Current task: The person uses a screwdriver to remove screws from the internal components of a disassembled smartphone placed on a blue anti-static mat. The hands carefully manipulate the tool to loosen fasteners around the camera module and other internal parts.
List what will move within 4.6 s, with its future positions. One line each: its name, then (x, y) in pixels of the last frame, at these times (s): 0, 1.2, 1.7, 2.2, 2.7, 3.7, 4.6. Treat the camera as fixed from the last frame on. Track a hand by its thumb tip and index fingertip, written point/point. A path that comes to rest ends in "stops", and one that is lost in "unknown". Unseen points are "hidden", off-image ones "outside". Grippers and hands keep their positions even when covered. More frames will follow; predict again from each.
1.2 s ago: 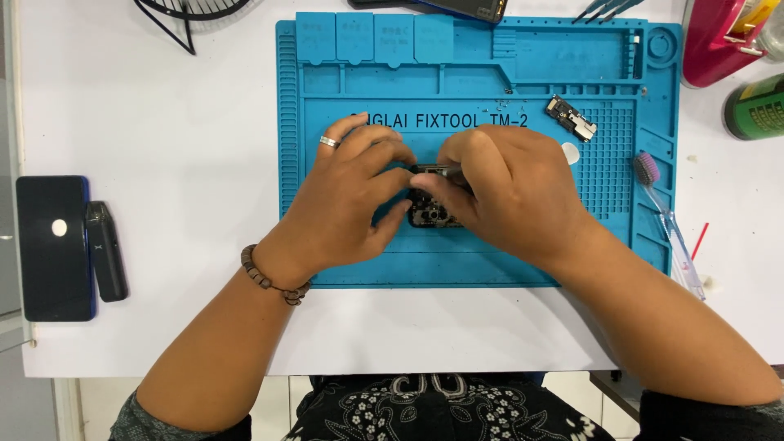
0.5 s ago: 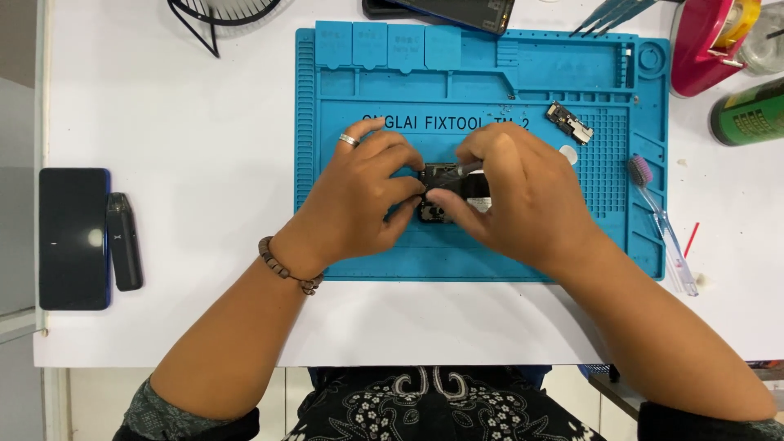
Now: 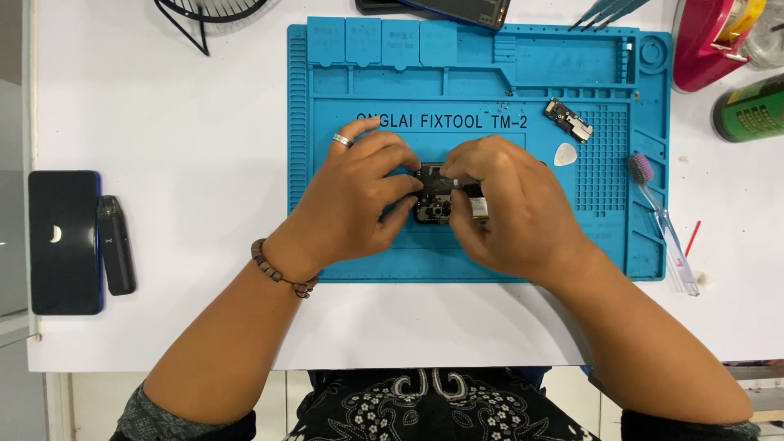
left hand: (416, 196)/(415, 198) (418, 195)/(420, 196) (419, 198)/(419, 194) (418, 198)/(421, 192) (415, 188)/(419, 175) stops
right hand: (461, 189)/(457, 175) (455, 186)/(463, 171) (443, 182)/(471, 171) (435, 193)/(474, 162) (464, 189)/(461, 172) (436, 192)/(477, 167) (447, 182)/(468, 175)

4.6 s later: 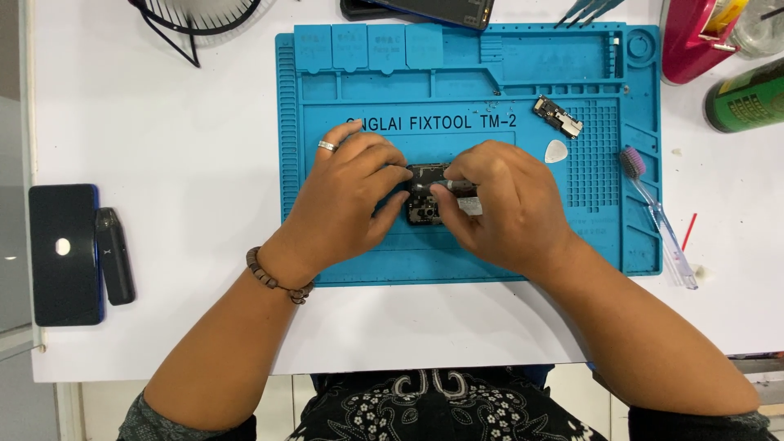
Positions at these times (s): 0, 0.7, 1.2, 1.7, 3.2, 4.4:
left hand: (408, 193)/(411, 181) (409, 193)/(410, 180) (407, 194)/(411, 182) (410, 194)/(411, 181) (409, 194)/(405, 194) (405, 194)/(405, 197)

